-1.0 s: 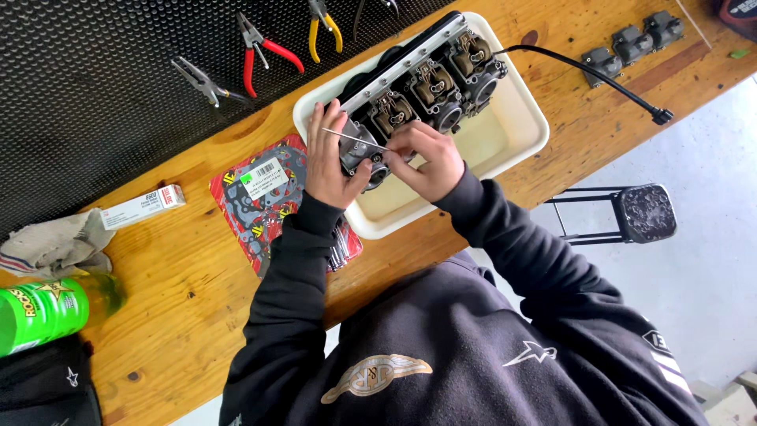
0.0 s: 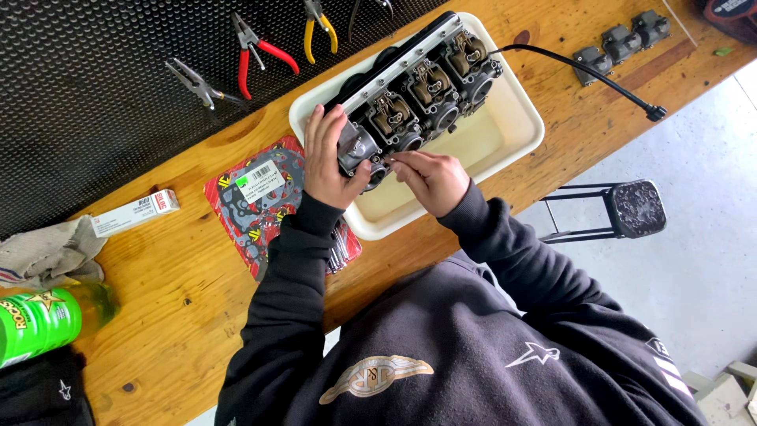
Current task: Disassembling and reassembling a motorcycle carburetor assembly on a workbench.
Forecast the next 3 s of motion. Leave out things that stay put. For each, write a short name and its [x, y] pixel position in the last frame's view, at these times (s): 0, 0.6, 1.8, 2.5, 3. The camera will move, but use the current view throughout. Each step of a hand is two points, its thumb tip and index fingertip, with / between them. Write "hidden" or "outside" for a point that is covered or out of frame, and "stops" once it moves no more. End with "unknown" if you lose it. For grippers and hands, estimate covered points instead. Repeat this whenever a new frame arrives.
silver hex key: [405, 164] [406, 161] [394, 181] [405, 127] [351, 117]
right hand: [392, 165]/[390, 161] [388, 156]/[385, 160] [393, 170]/[393, 195] [413, 116]/[437, 107] [353, 121]/[353, 113]

